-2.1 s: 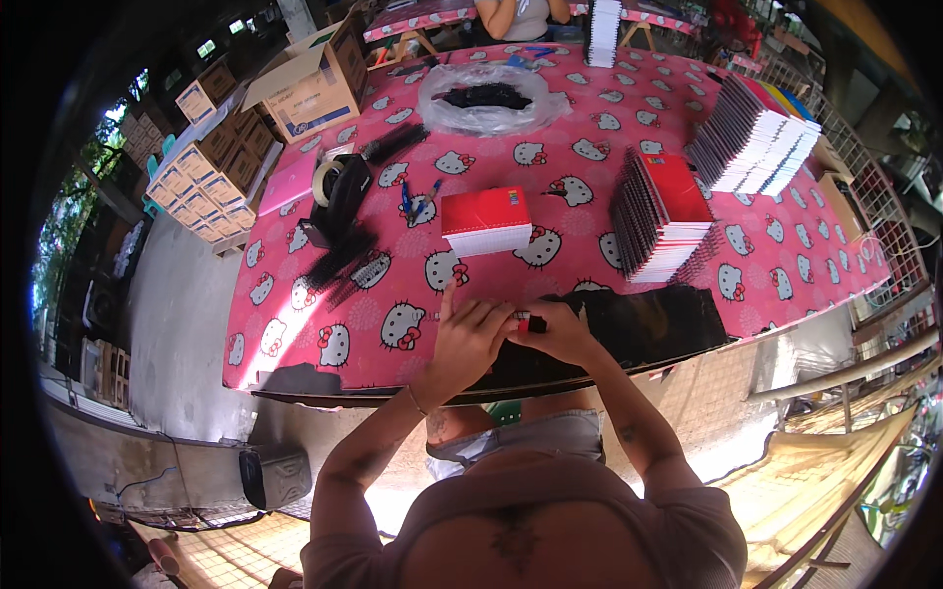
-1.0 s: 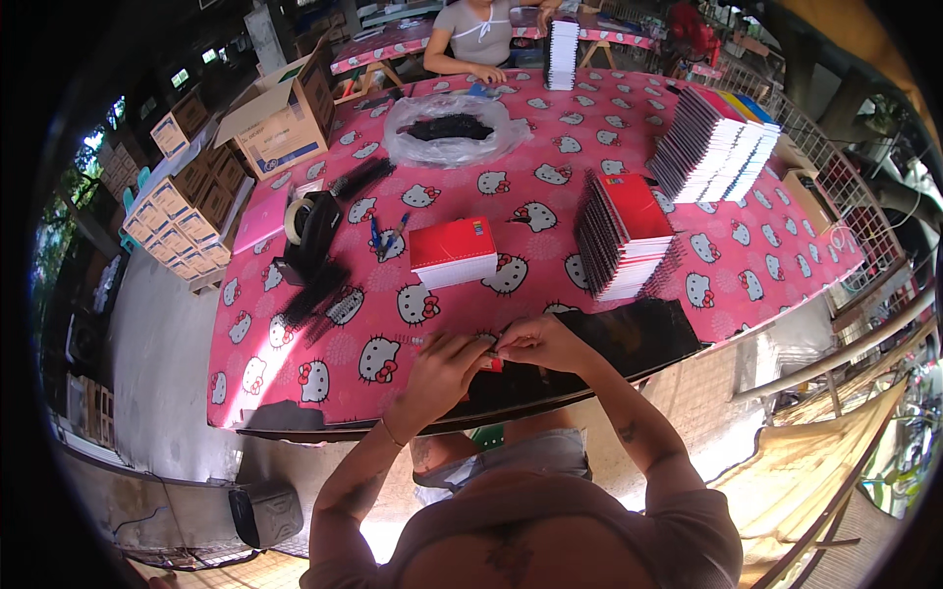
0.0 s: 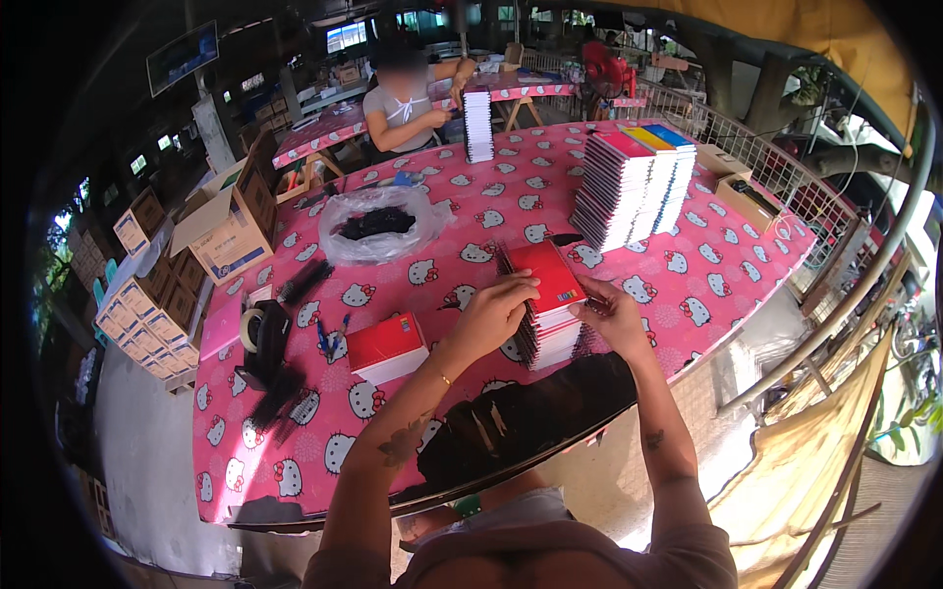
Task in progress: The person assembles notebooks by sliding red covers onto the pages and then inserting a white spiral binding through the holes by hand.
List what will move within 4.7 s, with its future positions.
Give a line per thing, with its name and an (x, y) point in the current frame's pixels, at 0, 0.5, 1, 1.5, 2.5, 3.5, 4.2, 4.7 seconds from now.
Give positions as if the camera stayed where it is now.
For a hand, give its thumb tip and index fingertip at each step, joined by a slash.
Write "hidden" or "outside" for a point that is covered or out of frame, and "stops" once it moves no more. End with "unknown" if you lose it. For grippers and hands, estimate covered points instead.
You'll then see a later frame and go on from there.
red notebook: (385, 342) (385, 342) (382, 341) (429, 427) (436, 420) (437, 426) stops
left hand: (519, 301)/(534, 296) (530, 268)/(528, 268) (386, 366)/(382, 348) (408, 445)/(385, 420) (386, 435)/(381, 416) (406, 438)/(396, 410) (436, 432)/(391, 388) (443, 425)/(394, 381)
right hand: (573, 308)/(579, 279) (558, 253)/(555, 244) (603, 263)/(591, 241) (442, 429)/(438, 405) (443, 425)/(439, 413) (448, 428)/(442, 415) (447, 429)/(446, 422) (445, 436)/(443, 432)

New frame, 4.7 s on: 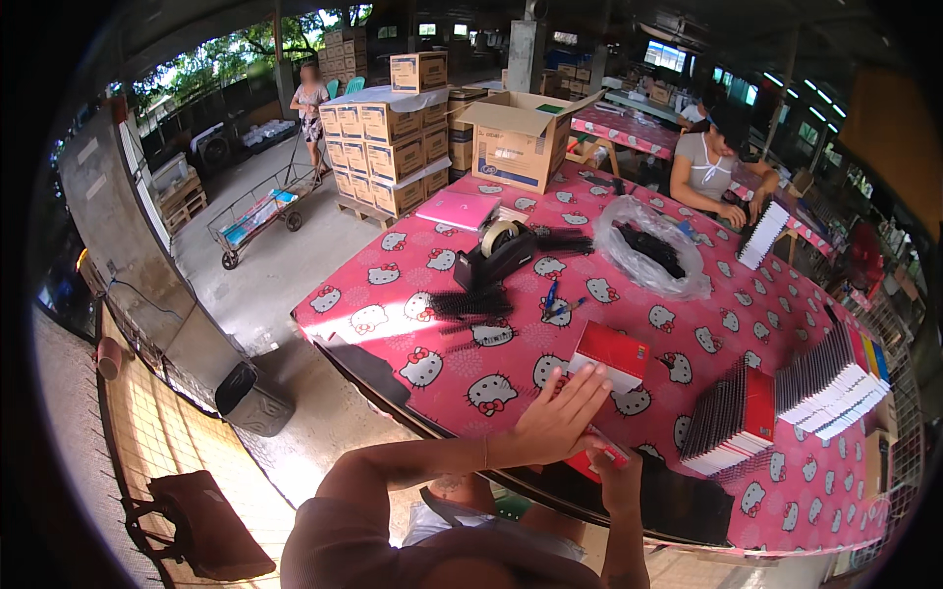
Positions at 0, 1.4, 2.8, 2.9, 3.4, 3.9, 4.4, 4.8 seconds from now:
red notebook: (594, 449) (574, 443) (579, 443) (580, 442) (591, 455) (705, 429) (764, 408) (766, 404)
left hand: (599, 446)/(604, 386) (590, 491)/(609, 449) (596, 453)/(605, 439) (594, 454)/(605, 440) (596, 455)/(613, 442) (707, 441)/(731, 413) (762, 357)/(768, 337) (604, 374)/(619, 358)
right hand: (591, 455)/(591, 450) (587, 452)/(586, 445) (616, 455)/(614, 453) (615, 455)/(614, 454) (612, 458)/(620, 446) (695, 458)/(736, 426) (771, 418)/(786, 398) (711, 423)/(727, 395)

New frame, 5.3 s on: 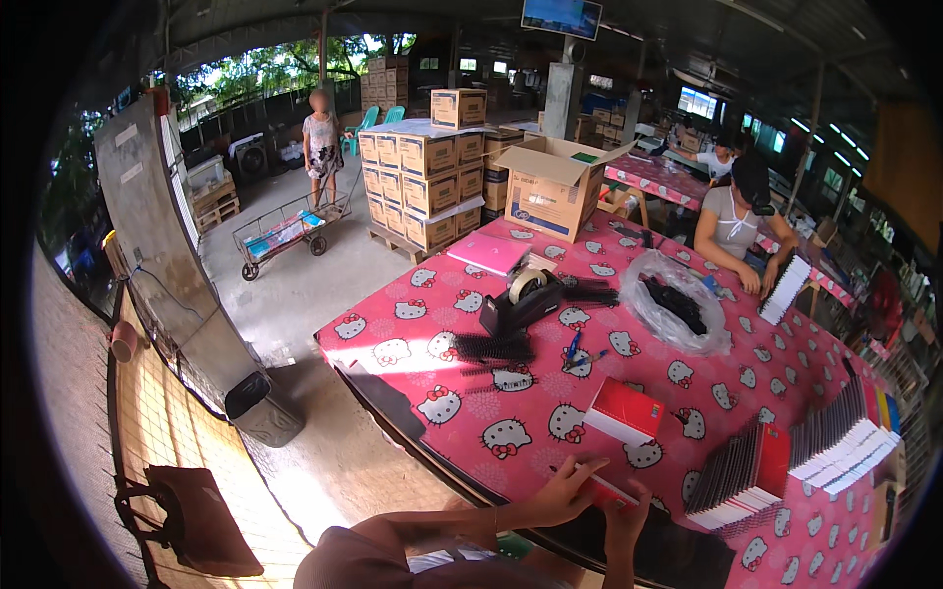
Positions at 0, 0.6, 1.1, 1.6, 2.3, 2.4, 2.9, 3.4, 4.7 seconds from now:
black spiral coil: hidden (538, 399) (568, 442) (562, 465) hidden hidden hidden hidden hidden
left hand: (603, 490)/(610, 457) (555, 407)/(551, 396) (573, 453)/(583, 429) (568, 473)/(573, 463) (594, 493)/(606, 448) (586, 513)/(601, 468) (601, 517)/(623, 467) (604, 525)/(625, 470) (607, 502)/(621, 483)
right hand: (610, 499)/(629, 484) (613, 503)/(621, 489) (605, 509)/(613, 496) (602, 507)/(607, 494) (609, 506)/(615, 494) (614, 505)/(621, 494) (620, 505)/(624, 495) (605, 505)/(611, 493) (597, 502)/(611, 486)

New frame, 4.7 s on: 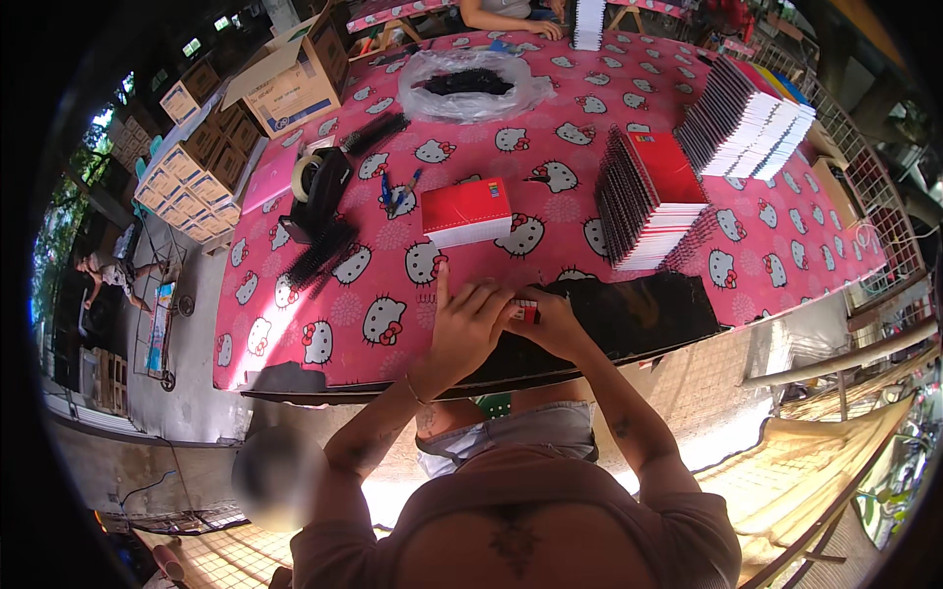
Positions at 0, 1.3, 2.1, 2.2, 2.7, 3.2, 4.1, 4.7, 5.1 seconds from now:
red notebook: (510, 311) (663, 164) stops
red notebook: (466, 203) (466, 203) (504, 287) (517, 309) (504, 307) (503, 305) (506, 302) (502, 307) (498, 307)
left hand: (514, 313)/(510, 286) (628, 178)/(648, 171) (469, 289)/(479, 269) (481, 302)/(477, 273) (333, 269)/(327, 259) (345, 268)/(337, 252) (445, 313)/(440, 295) (439, 309)/(436, 307) (433, 302)/(431, 308)
right hand: (509, 317)/(509, 293) (674, 210)/(691, 173) (522, 308)/(535, 262) (512, 312)/(521, 275) (511, 313)/(508, 298) (507, 312)/(504, 295) (514, 310)/(511, 292) (506, 312)/(501, 297) (504, 313)/(501, 297)

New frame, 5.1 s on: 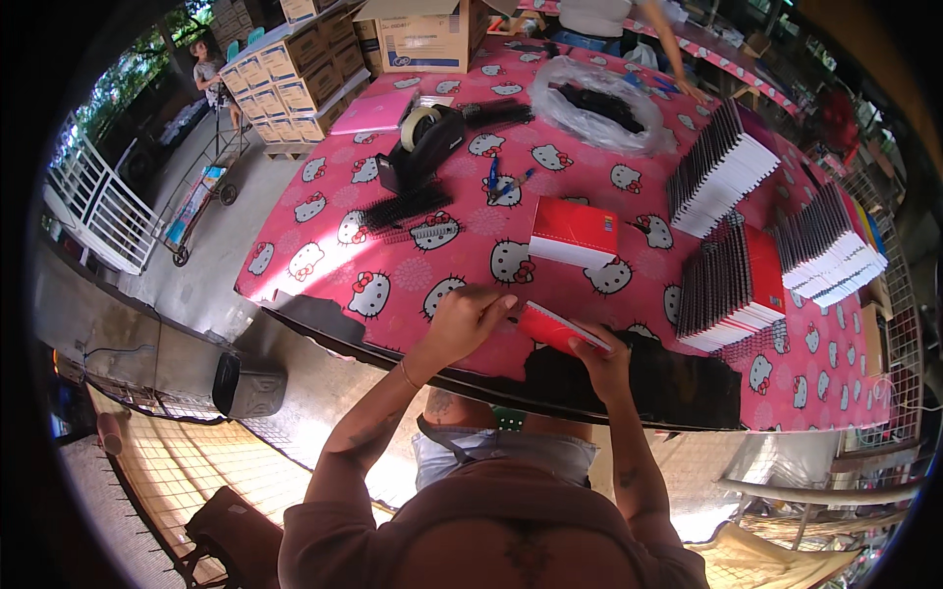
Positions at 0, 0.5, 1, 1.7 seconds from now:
red notebook: (561, 331) (558, 336) (567, 346) (569, 350)
left hand: (512, 305)/(505, 309) (527, 323)/(525, 303) (558, 348)/(549, 287) (575, 373)/(568, 308)

